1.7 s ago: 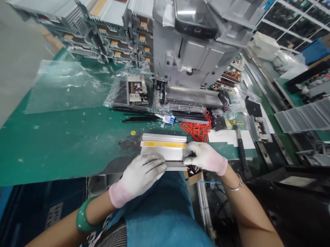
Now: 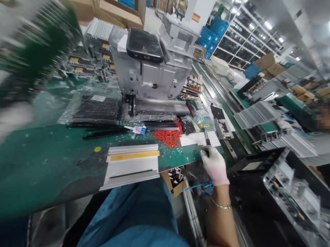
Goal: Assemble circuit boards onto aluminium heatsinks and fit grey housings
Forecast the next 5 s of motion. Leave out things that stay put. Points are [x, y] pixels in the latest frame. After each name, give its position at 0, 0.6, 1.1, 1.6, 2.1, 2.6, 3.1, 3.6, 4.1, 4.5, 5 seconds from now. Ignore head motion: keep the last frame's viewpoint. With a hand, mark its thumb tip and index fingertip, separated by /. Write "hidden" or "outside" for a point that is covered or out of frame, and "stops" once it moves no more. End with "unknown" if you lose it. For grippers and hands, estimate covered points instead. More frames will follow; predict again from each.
aluminium heatsink with yellow tape: [132, 165] [132, 165] [132, 165] [132, 165] [132, 165] [132, 165] [132, 165] [132, 165] [141, 160] [142, 163] [137, 162]
green circuit board: hidden [158, 147] [165, 153] [164, 154] [162, 159] [136, 185] [133, 173] [133, 171] [133, 172] [134, 171] [139, 171]
white insulating sheet: [193, 139] [193, 139] [170, 163] [152, 166] hidden hidden hidden hidden hidden hidden hidden
right hand: [203, 151]/[201, 150] [198, 144]/[200, 145] [182, 161]/[180, 158] [160, 167]/[159, 164] [157, 168]/[165, 169] [164, 173]/[162, 156] [151, 167]/[152, 156] [150, 165]/[154, 154] [147, 170]/[155, 156] [150, 183]/[154, 156] [150, 185]/[153, 156]

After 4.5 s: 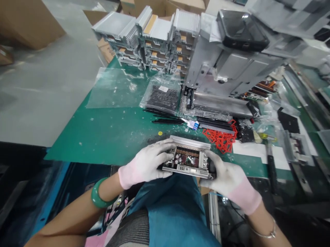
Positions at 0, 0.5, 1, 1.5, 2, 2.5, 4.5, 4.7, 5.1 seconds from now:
aluminium heatsink with yellow tape: [189, 152] [189, 152] [189, 150] [188, 153] [186, 156] [185, 157] [254, 122] [257, 115] [247, 105]
green circuit board: [187, 159] [189, 160] [191, 156] [189, 159] [189, 166] [189, 167] [253, 132] [259, 120] [242, 113]
black toothed clip strip: hidden hidden hidden [215, 126] [223, 133] [212, 162] hidden hidden hidden
left hand: [173, 173]/[173, 157] [189, 174]/[195, 154] [194, 172]/[194, 154] [193, 177]/[193, 156] [190, 181]/[192, 162] [191, 182]/[193, 163] [264, 148]/[257, 131] [268, 132]/[258, 120] [258, 117]/[250, 108]
right hand: [200, 176]/[206, 151] [199, 177]/[204, 151] [220, 130]/[219, 128] [218, 129]/[219, 128] [230, 141]/[228, 137] [224, 164]/[221, 163] [268, 135]/[250, 132] [270, 119]/[258, 119] [264, 113]/[257, 115]

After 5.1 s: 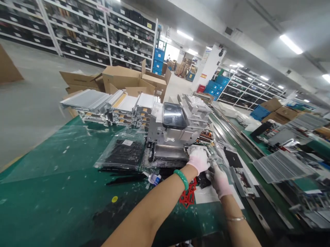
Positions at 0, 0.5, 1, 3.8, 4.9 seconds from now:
aluminium heatsink with yellow tape: [200, 154] [183, 155] [182, 155] [149, 238] [149, 229]
green circuit board: [198, 162] [184, 156] [183, 155] outside outside
grey housing cover: hidden hidden hidden [190, 202] [149, 232]
left hand: [210, 164]/[203, 155] [187, 164]/[180, 154] [182, 164]/[176, 154] [126, 221]/[135, 183] outside/[137, 206]
right hand: [211, 160]/[210, 161] [188, 168]/[189, 164] [192, 168]/[191, 161] [172, 243]/[182, 192] outside/[165, 206]

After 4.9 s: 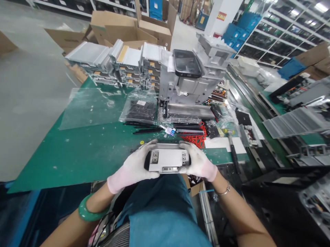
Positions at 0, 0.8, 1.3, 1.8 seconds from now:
green circuit board: [168, 168] [174, 161] stops
grey housing cover: [169, 158] [174, 151] stops
yellow-tipped mallet: [232, 148] [237, 144] [190, 171] hidden
right hand: [176, 171]/[179, 145] [238, 152]/[240, 153] [199, 193]/[195, 195] unknown

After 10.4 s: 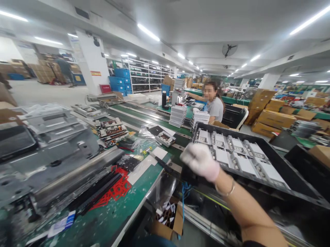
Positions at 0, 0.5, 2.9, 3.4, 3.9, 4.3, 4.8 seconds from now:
blue and white glue tube: [61, 226] [61, 226] [72, 226] [70, 225] [84, 207] [71, 226] hidden
right hand: [179, 155]/[184, 157] [89, 235]/[87, 232] unknown

